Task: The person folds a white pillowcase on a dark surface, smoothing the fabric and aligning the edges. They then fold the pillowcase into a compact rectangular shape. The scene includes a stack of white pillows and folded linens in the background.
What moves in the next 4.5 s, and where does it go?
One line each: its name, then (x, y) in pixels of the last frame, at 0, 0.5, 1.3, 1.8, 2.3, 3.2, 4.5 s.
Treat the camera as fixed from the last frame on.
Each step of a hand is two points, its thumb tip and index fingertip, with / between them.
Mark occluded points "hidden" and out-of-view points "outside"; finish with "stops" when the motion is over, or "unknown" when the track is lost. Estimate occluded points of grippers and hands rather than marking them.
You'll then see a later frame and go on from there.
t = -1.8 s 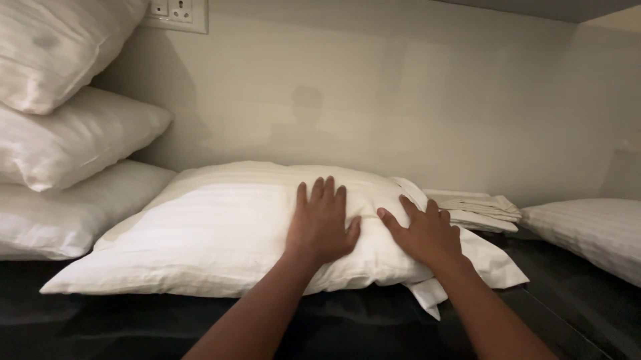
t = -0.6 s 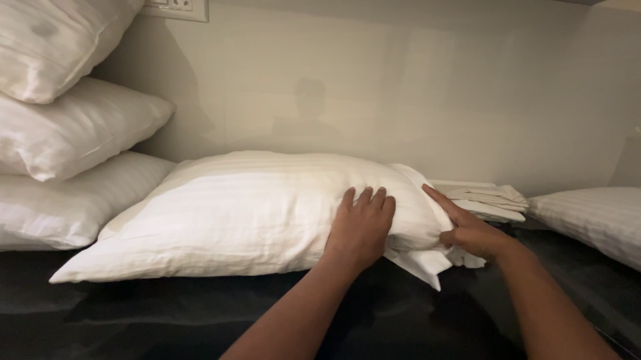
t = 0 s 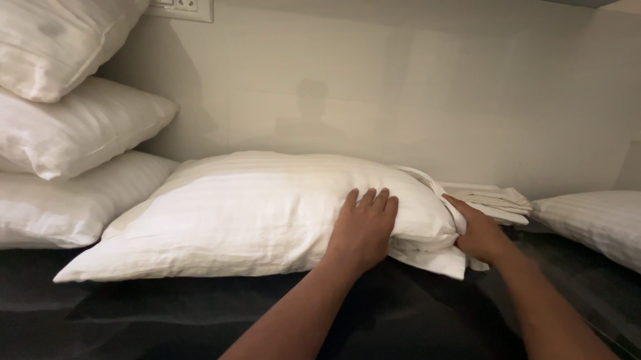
white striped pillow: (273, 214) (271, 214) (284, 215) (281, 221) (290, 226) (313, 226) outside
white pillowcase: (445, 252) (452, 260) hidden hidden hidden (491, 239) (491, 239)
left hand: (378, 229)/(388, 200) (419, 262)/(419, 201) (457, 256)/(435, 228) (375, 202)/(353, 188) (361, 190)/(350, 177) (187, 177)/(159, 196) outside
right hand: (454, 240)/(443, 195) (451, 228)/(433, 197) (451, 204)/(451, 196) (435, 204)/(432, 200) (419, 174)/(411, 189) (438, 193)/(431, 210) outside

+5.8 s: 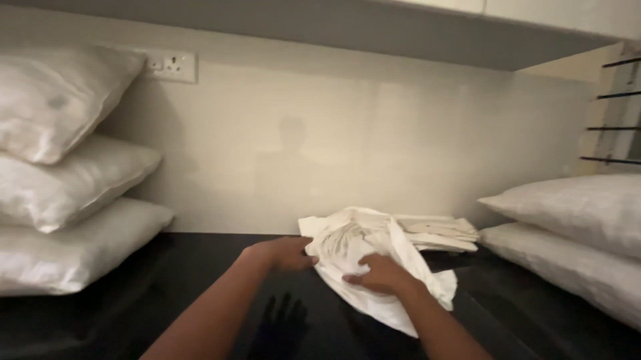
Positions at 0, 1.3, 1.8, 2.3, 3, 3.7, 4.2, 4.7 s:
white pillowcase: (371, 258) (281, 285) (281, 300) (265, 279) (275, 284) (277, 301) (279, 309) (299, 293)
left hand: (317, 262)/(320, 242) (284, 269)/(281, 260) (263, 274)/(253, 263) (241, 258)/(233, 249) (202, 240)/(193, 240) (199, 246)/(200, 241) (303, 293)/(280, 283) (236, 264)/(234, 255)
right hand: (349, 277)/(361, 262) (326, 262)/(338, 266) (336, 273)/(360, 272) (354, 268)/(344, 254) (349, 228)/(351, 232) (337, 270)/(352, 280) (335, 285)/(336, 274) (370, 266)/(379, 269)

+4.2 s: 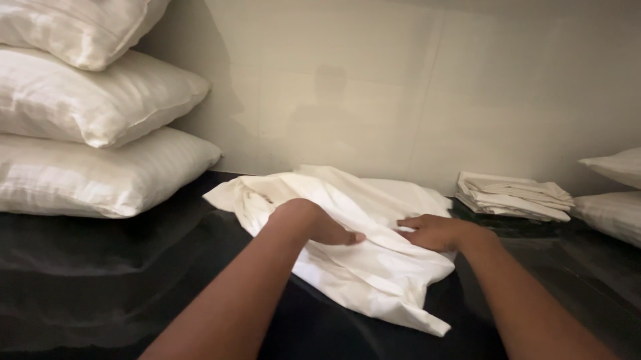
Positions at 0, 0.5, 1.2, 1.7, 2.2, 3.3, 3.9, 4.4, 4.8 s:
white pillowcase: (346, 240) (369, 226) (351, 217) (345, 211) (337, 213) (333, 204) (331, 207) (341, 210) (341, 212)
left hand: (361, 234)/(330, 223) (281, 198)/(279, 190) (281, 207)/(270, 199) (304, 216)/(290, 201) (290, 219)/(274, 201) (324, 231)/(321, 230) (340, 239)/(343, 221) (345, 220)/(337, 219) (327, 238)/(325, 222)
right hand: (393, 234)/(391, 223) (436, 218)/(446, 223) (431, 216)/(444, 211) (441, 210)/(466, 217) (458, 236)/(498, 232) (398, 249)/(398, 247) (391, 225)/(389, 215) (382, 233)/(390, 234) (391, 214)/(384, 214)

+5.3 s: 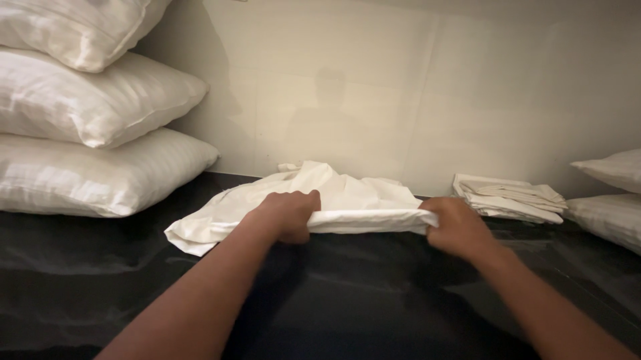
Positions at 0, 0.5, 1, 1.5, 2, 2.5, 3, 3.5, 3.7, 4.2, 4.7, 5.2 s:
white pillowcase: (329, 205) (327, 205) (332, 211) (320, 208) (324, 209) (324, 207) (334, 209) (348, 237) (343, 237) (346, 272) stops
left hand: (303, 232)/(314, 208) (273, 200)/(273, 181) (325, 242)/(326, 208) (354, 230)/(349, 220) (352, 205)/(362, 197) (351, 261)/(348, 235) (261, 216)/(291, 216) (252, 180)/(257, 185) (241, 207)/(239, 196) (245, 206)/(231, 209) (239, 214)/(252, 192) (222, 175)/(216, 175)
right hand: (431, 231)/(415, 219) (476, 220)/(468, 207) (457, 213)/(456, 216) (458, 196)/(472, 232) (441, 218)/(437, 198) (411, 264)/(418, 254) (418, 242)/(431, 246) (432, 199)/(435, 224) (449, 214)/(452, 209) (468, 224)/(485, 240) (459, 233)/(455, 227) (458, 241)/(452, 242)

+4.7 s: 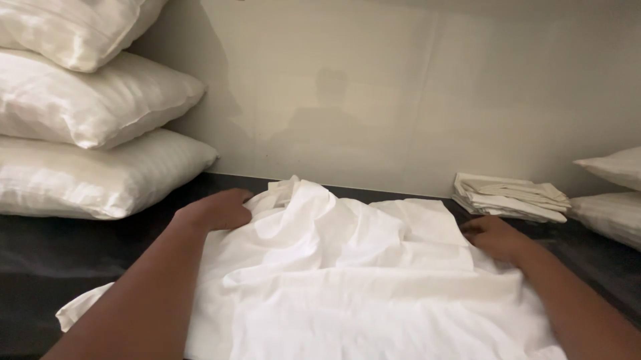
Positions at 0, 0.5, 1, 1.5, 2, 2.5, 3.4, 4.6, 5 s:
left hand: (242, 216)/(255, 193) (225, 176)/(219, 177) (217, 192)/(213, 189) (193, 185)/(187, 183) (252, 191)/(222, 191) (234, 163)/(247, 172) (221, 180)/(211, 189) (201, 195)/(192, 187) (191, 189)/(190, 193)
right hand: (464, 235)/(461, 228) (464, 244)/(458, 244) (427, 238)/(429, 232) (492, 217)/(499, 224) (477, 224)/(472, 229) (511, 183)/(503, 181) (511, 194)/(521, 201) (479, 240)/(501, 235) (448, 250)/(462, 230)

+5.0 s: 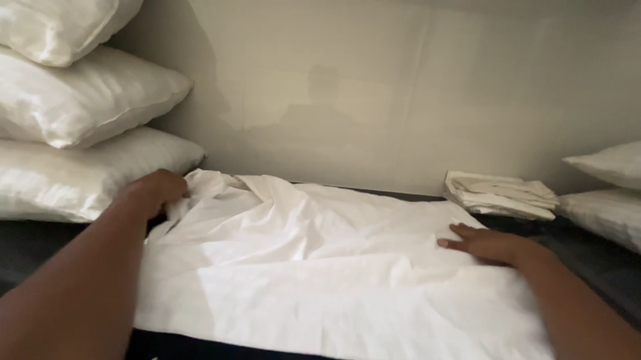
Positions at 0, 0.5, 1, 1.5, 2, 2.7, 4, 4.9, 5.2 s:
white pillowcase: (330, 268) (326, 267) (337, 259) (335, 258) (335, 254) (335, 256) (337, 253) (329, 258) (324, 259)
left hand: (182, 188)/(181, 192) (187, 201)/(185, 203) (185, 225)/(167, 236) (190, 227)/(165, 230) (173, 206)/(181, 215) (155, 231)/(146, 224) (275, 214)/(268, 194) (247, 199)/(229, 187) (253, 210)/(235, 204)
right hand: (439, 244)/(453, 225) (442, 248)/(458, 227) (428, 242)/(426, 230) (426, 244)/(424, 226) (424, 244)/(421, 227) (431, 238)/(432, 222) (475, 210)/(485, 213) (466, 224)/(464, 214) (436, 217)/(445, 211)

